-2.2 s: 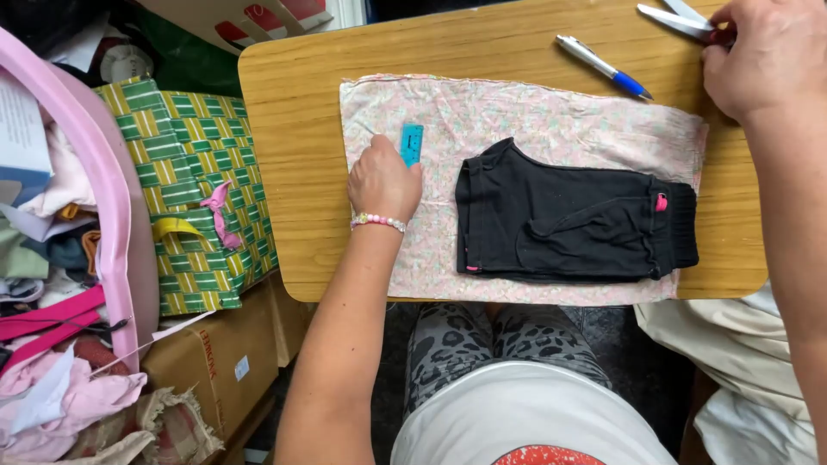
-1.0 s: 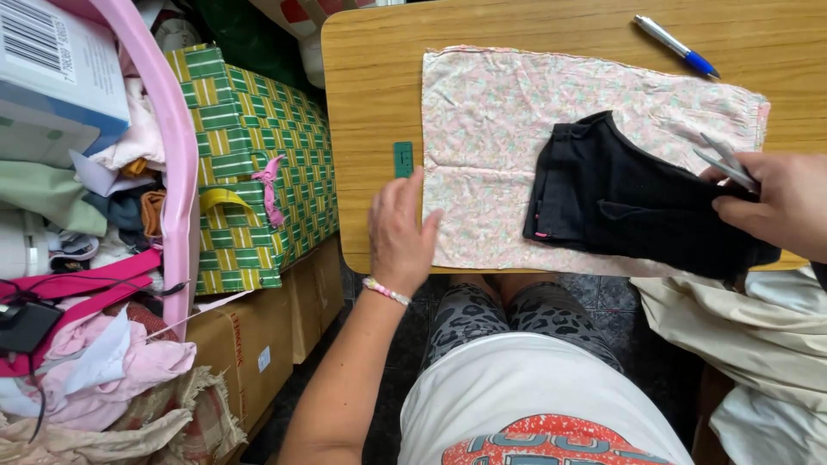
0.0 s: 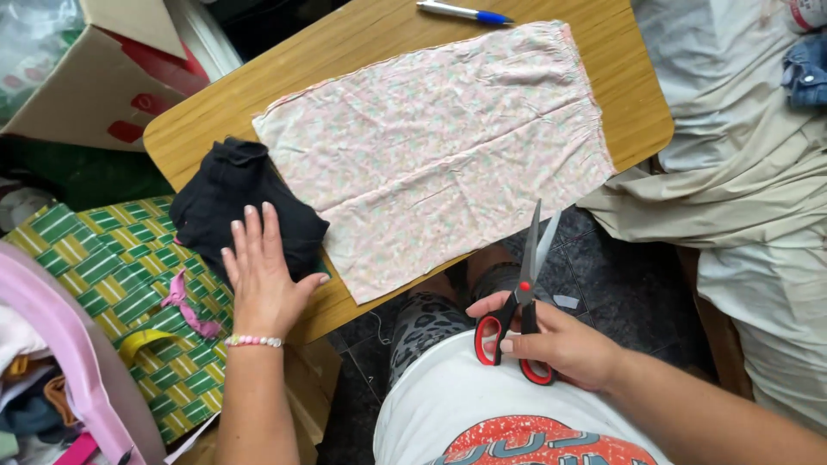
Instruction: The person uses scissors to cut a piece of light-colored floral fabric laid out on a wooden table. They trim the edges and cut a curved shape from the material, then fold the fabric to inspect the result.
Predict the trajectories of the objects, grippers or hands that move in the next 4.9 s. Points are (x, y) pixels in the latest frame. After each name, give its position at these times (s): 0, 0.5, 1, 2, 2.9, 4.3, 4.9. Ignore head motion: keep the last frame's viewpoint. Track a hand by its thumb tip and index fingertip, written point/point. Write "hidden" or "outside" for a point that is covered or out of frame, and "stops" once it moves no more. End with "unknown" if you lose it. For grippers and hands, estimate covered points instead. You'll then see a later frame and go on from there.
red and black scissors: (525, 292) (659, 214) (659, 229) (635, 256) (631, 256) (620, 224) (622, 218)
light floral fabric: (433, 158) (433, 158) (433, 158) (430, 156) (426, 158) (446, 155) (454, 142)
left hand: (325, 273)/(269, 204) (555, 153)/(561, 127) (597, 164)/(587, 77) (591, 222)/(599, 162) (580, 223)/(595, 160) (604, 213)/(608, 194) (587, 211)/(601, 189)
right hand: (499, 343)/(474, 312) (657, 255)/(616, 221) (676, 271)/(643, 233) (637, 295)/(624, 263) (634, 295)/(620, 268) (619, 257)/(609, 243) (621, 253)/(610, 239)

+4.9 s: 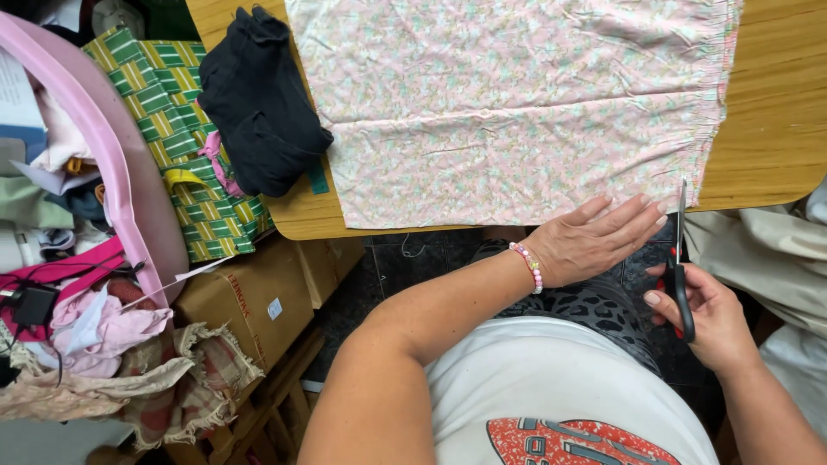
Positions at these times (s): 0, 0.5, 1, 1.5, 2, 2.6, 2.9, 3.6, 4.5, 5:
red and black scissors: (677, 260) (676, 261) (670, 254) (673, 250) (675, 238) (680, 226) (680, 222) (689, 204) (697, 192) (699, 182)
light floral fabric: (517, 93) (512, 100) (485, 101) stops
right hand: (648, 297)/(649, 276) (647, 297)/(649, 274) (636, 293)/(645, 263) (641, 290)/(650, 267) (641, 282)/(651, 255) (640, 270)/(652, 246) (645, 262)/(652, 245) (650, 245)/(659, 234) (655, 233)/(664, 229) (659, 224)/(669, 222)

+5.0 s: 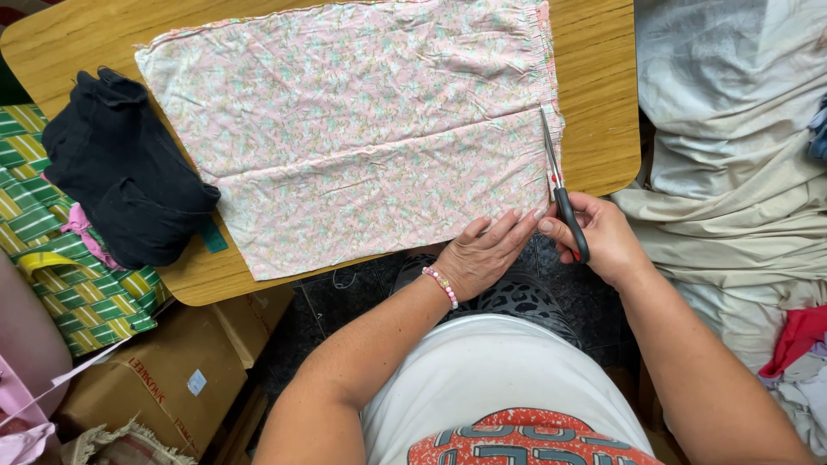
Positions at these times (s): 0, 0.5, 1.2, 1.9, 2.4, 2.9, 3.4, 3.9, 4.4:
red and black scissors: (557, 182) (557, 169) (555, 155) (557, 141) (555, 133) (573, 140) (682, 155) (679, 140) (669, 131)
light floral fabric: (364, 136) (365, 135) (366, 136) (365, 136) (365, 136) (365, 132) (393, 159) (465, 127) (472, 125)
left hand: (507, 241)/(537, 224) (510, 243)/(534, 228) (511, 243)/(531, 228) (512, 241)/(533, 227) (513, 240)/(532, 225) (515, 241)/(533, 229) (533, 238)/(530, 238) (545, 208)/(548, 217) (544, 210)/(551, 216)
right hand: (536, 223)/(544, 218) (535, 212)/(544, 207) (531, 195)/(543, 192) (536, 182)/(546, 180) (531, 174)/(543, 172) (560, 202)/(578, 185) (742, 203)/(718, 129) (758, 121)/(724, 110) (755, 132)/(747, 126)

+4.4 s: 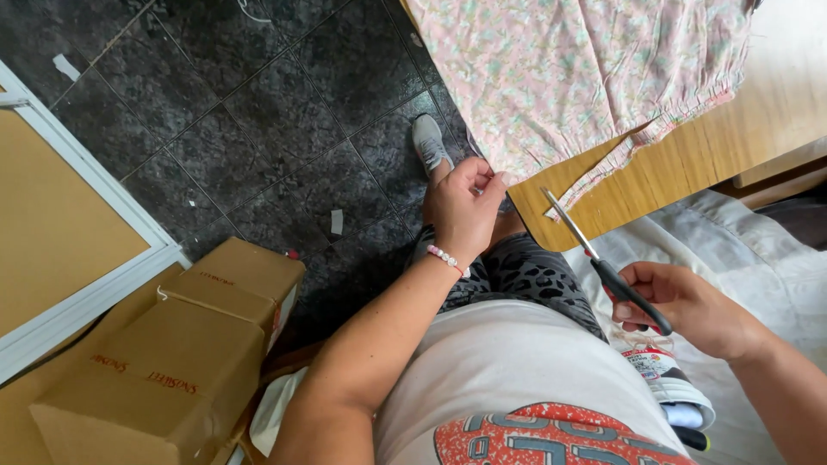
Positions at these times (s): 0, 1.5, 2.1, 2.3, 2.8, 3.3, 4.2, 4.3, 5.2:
red and black scissors: (593, 256) (557, 215) (556, 212) (550, 206) (549, 202) (541, 192) (534, 177) (532, 171) (519, 146)
light floral fabric: (581, 58) (583, 52) (583, 48) (582, 47) (580, 47) (583, 42) (583, 31) (582, 28) (584, 18)
left hand: (502, 177)/(496, 187) (521, 181)/(488, 206) (521, 181)/(482, 205) (519, 183)/(480, 205) (522, 182)/(481, 205) (519, 185)/(494, 206) (518, 189)/(512, 202) (519, 189)/(513, 203) (520, 190)/(520, 196)
right hand: (615, 312)/(615, 305) (567, 266)/(576, 260) (565, 264)/(581, 265) (559, 257)/(573, 259) (560, 255)/(575, 256) (546, 244)/(563, 244) (530, 229)/(546, 230) (524, 227)/(539, 228) (518, 198)/(533, 201)

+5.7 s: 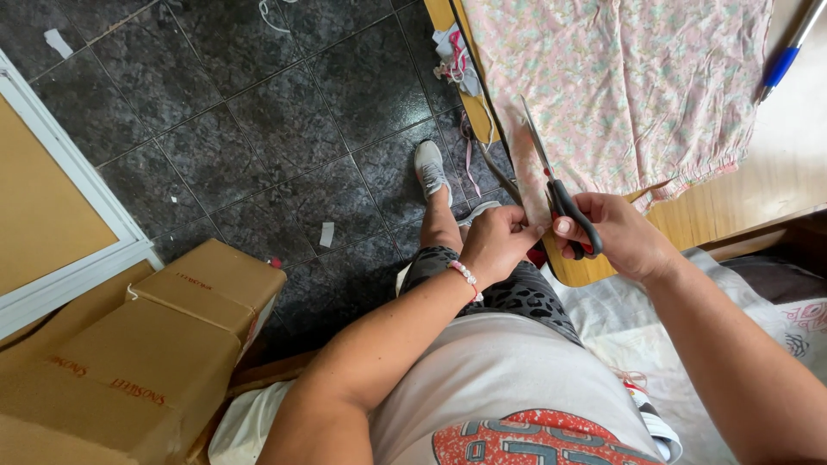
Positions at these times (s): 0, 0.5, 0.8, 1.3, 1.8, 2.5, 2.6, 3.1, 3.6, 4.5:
red and black scissors: (550, 177) (546, 171) (542, 159) (539, 149) (538, 141) (538, 129) (536, 124) (534, 115) (531, 102) (525, 76)
light floral fabric: (620, 75) (618, 71) (618, 69) (616, 59) (616, 41) (615, 28) (616, 26) (618, 25) (619, 21) (620, 14)
right hand: (547, 225)/(560, 232) (544, 221)/(555, 225) (536, 208)/(549, 215) (527, 198)/(541, 205) (530, 193)/(546, 199) (529, 181)/(541, 188) (528, 176)/(541, 183) (526, 169)/(539, 176) (521, 154)/(537, 165) (515, 127)/(536, 147)

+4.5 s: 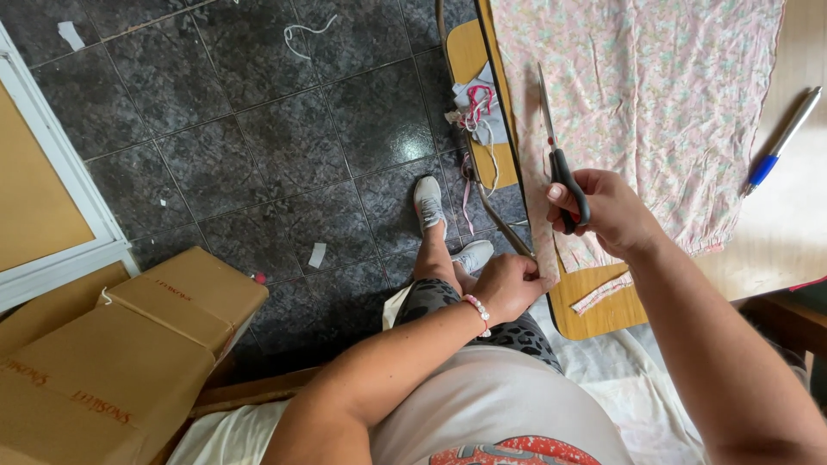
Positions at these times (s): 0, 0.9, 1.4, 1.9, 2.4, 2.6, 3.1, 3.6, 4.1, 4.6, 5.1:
red and black scissors: (553, 146) (553, 131) (553, 121) (594, 208) (506, 246) (465, 201) (451, 162) (431, 97) (439, 79) (456, 74) (453, 79)
light floral fabric: (636, 103) (639, 98) (639, 97) (634, 98) (688, 39) (681, 37) (658, 87) (637, 81) (626, 82) (623, 82) (627, 76)
left hand: (550, 282)/(542, 286) (551, 280)/(541, 286) (550, 281)/(542, 286) (534, 258)/(513, 273) outside outside (482, 49)/(532, 27) (509, 7)/(505, 3) (500, 3)/(500, 4) stops
right hand: (540, 189)/(555, 208) (538, 173)/(559, 194) (538, 165)/(558, 187) (595, 259)/(599, 264) (489, 288)/(506, 299) (435, 233)/(447, 250) (408, 176)/(412, 196) (379, 82)/(375, 109) (393, 58)/(392, 83) (412, 50)/(410, 75) (405, 59)/(400, 83)

